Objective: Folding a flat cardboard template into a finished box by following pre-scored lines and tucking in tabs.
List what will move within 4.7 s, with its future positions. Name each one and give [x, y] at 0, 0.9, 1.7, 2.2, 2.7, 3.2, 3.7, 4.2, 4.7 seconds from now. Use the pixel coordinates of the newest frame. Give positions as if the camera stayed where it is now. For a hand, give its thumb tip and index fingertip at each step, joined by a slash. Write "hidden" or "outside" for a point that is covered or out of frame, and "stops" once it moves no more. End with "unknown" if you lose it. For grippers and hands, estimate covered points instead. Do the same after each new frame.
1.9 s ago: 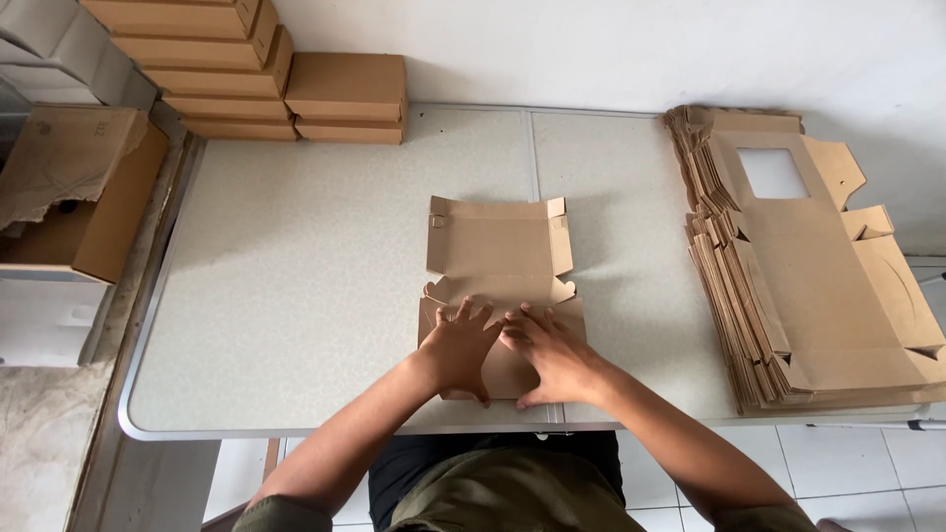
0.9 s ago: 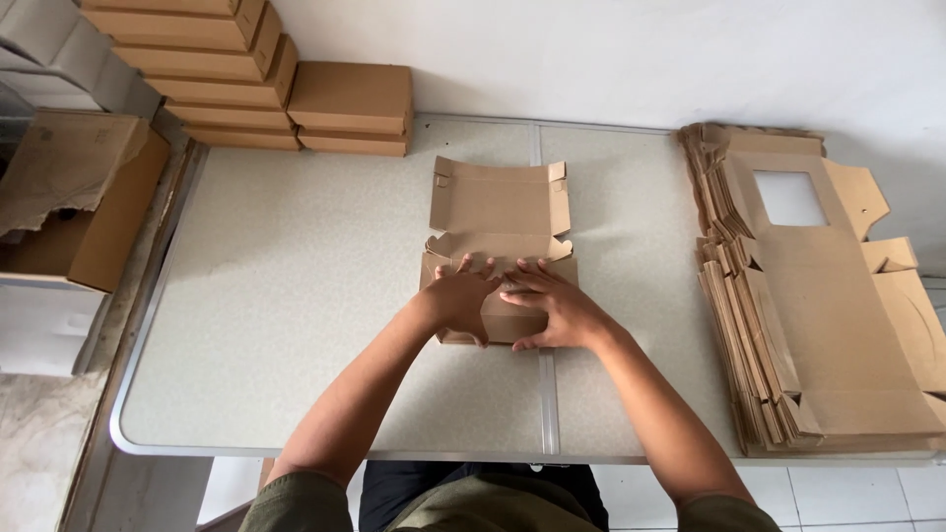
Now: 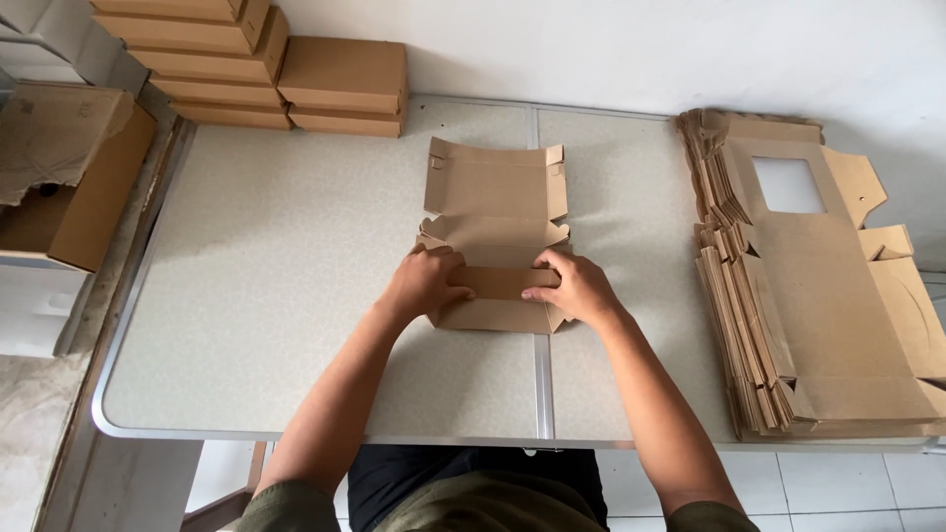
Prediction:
left hand: [467, 297]/[459, 272] [456, 296]/[458, 266] [461, 287]/[458, 276] [470, 282]/[450, 296] [467, 287]/[446, 296] [468, 283]/[450, 293] [468, 296]/[458, 295] [471, 306]/[458, 293] [478, 296]/[473, 279]
right hand: [526, 299]/[537, 267] [537, 301]/[541, 259] [582, 257]/[579, 248] [577, 251]/[574, 241] [569, 239]/[568, 227] [569, 239]/[568, 227] [580, 247]/[579, 232] [575, 255]/[571, 238] [573, 257]/[573, 236]

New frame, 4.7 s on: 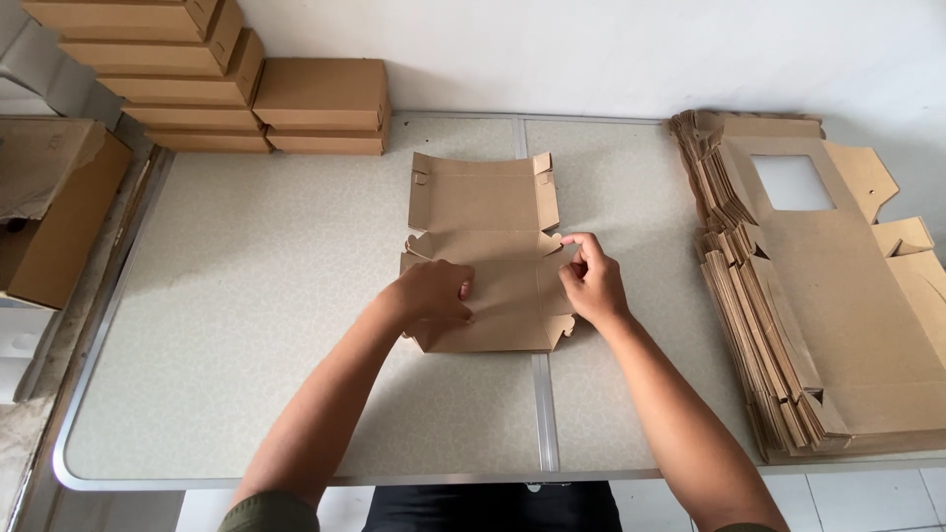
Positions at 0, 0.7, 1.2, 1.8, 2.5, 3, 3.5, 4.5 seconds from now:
left hand: [467, 317]/[461, 299] [475, 318]/[456, 303] [476, 317]/[458, 303] [484, 318]/[458, 303] [510, 309]/[517, 271] [524, 322]/[530, 264] [523, 320]/[512, 285] [518, 357]/[514, 286]
right hand: [567, 271]/[566, 248] [567, 266]/[569, 248] [576, 266]/[568, 247] [560, 272]/[554, 247] [534, 298]/[530, 260] [531, 295]/[533, 258] [568, 294]/[567, 277] [531, 263]/[567, 232]

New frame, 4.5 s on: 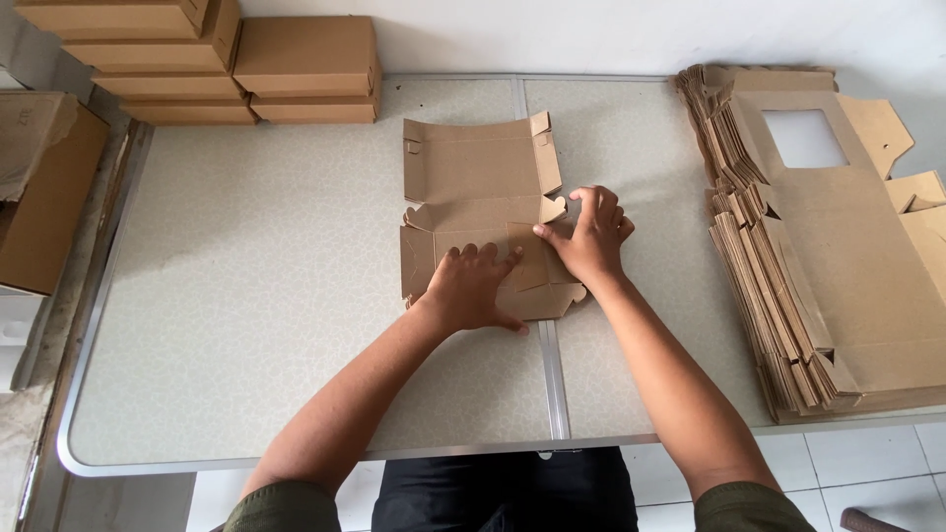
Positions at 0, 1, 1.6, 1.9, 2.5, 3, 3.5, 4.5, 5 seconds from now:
left hand: [525, 328]/[519, 256] [405, 233]/[392, 249] [405, 230]/[397, 247] [440, 239]/[431, 247] [428, 288]/[427, 252] [437, 271]/[437, 236] [436, 222]/[417, 227] [515, 323]/[508, 282] [525, 329]/[515, 282]
right hand: [535, 231]/[573, 198] [526, 284]/[551, 211] [528, 281]/[551, 218] [529, 280]/[551, 219] [534, 281]/[549, 220] [537, 250]/[539, 220] [566, 214]/[575, 217] [570, 314]/[567, 277] [567, 299]/[561, 278]

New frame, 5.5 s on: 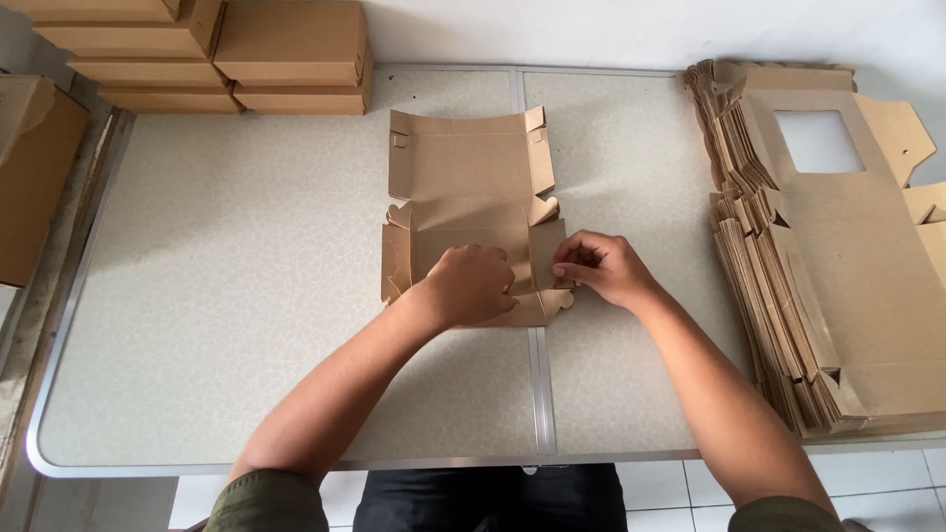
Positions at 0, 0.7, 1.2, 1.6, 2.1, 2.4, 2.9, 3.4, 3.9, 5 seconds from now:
left hand: [515, 301]/[498, 293] [512, 283]/[499, 286] [522, 273]/[512, 274] [513, 266]/[505, 278] [510, 258]/[507, 275] [510, 257]/[504, 275] [508, 256]/[507, 272] [515, 259]/[512, 277] [521, 259]/[520, 273] [533, 261]/[525, 284]
right hand: [547, 275]/[551, 263] [546, 282]/[545, 259] [542, 309]/[540, 283] [549, 290]/[546, 294] [541, 295]/[531, 275] [542, 291]/[530, 276] [534, 297]/[527, 279] [544, 295]/[541, 278] [543, 296]/[537, 277] [538, 300]/[541, 266]

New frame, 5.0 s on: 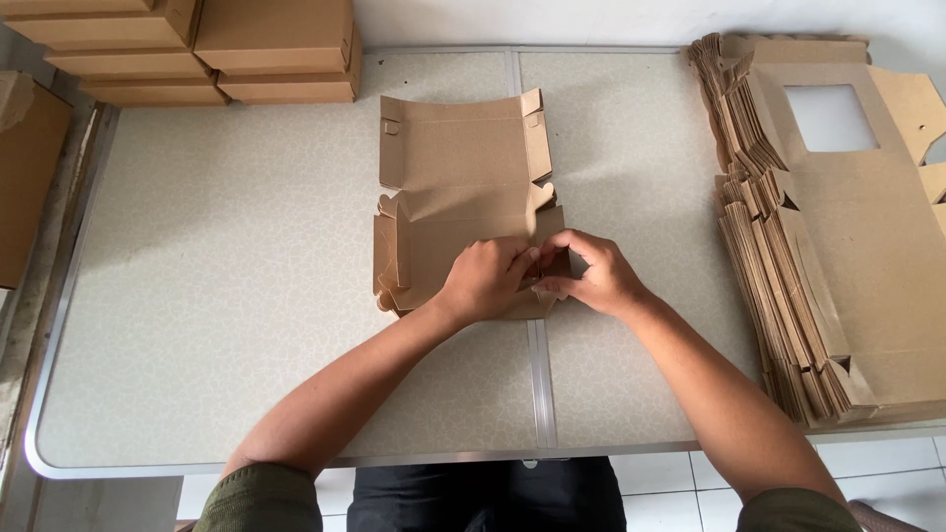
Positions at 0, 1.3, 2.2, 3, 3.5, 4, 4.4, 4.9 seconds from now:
brown cardboard box template: [467, 207] [497, 206] [497, 203] stops
left hand: [530, 252]/[523, 275] [503, 300]/[528, 236] [453, 247]/[460, 237] [463, 245]/[463, 238] [460, 264]/[468, 245] [461, 267]/[469, 255] [464, 261]/[473, 253] [461, 276]/[469, 250]
right hand: [536, 291]/[539, 257] [555, 280]/[577, 235] [438, 312]/[422, 292] [455, 286]/[456, 283] [455, 288]/[458, 286] [456, 288]/[459, 285] [457, 284]/[458, 281] [452, 278]/[452, 262]

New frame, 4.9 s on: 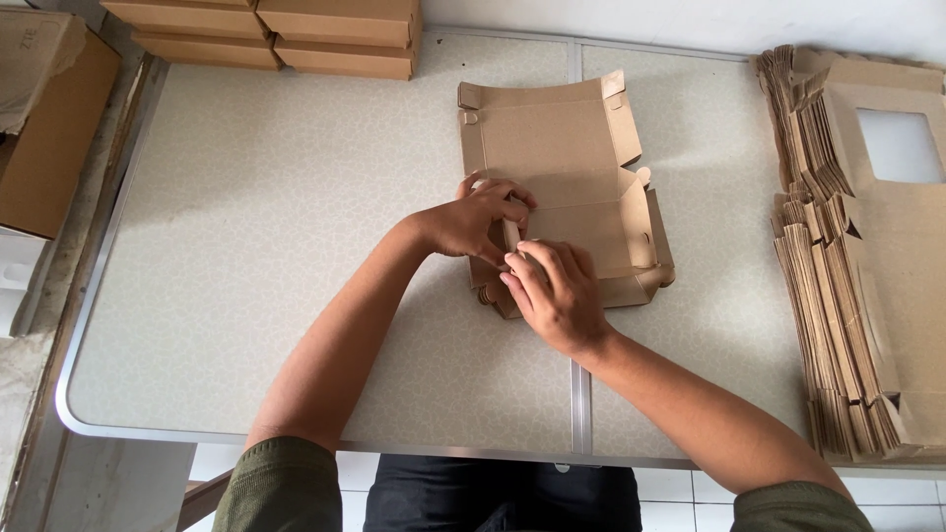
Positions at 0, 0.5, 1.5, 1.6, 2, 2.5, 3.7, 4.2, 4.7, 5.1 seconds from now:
brown cardboard box template: [559, 195] [560, 195] [538, 205] [523, 207] [506, 213] [504, 214] [535, 294] stops
left hand: [510, 271]/[521, 245] [508, 271]/[508, 244] [515, 241]/[522, 192] [490, 254]/[513, 197] [479, 272]/[491, 211] [490, 280]/[487, 229] [518, 329]/[548, 244] [530, 257]/[508, 202] [513, 248]/[444, 159] [511, 246]/[473, 163]
right hand: [505, 273]/[508, 257] [503, 274]/[516, 270] [637, 214]/[627, 204] [606, 226]/[606, 216] [589, 236]/[600, 196] [585, 238]/[586, 203] [620, 206]/[624, 181] [603, 215]/[590, 189] [583, 209]/[587, 181] [589, 206]/[589, 182]

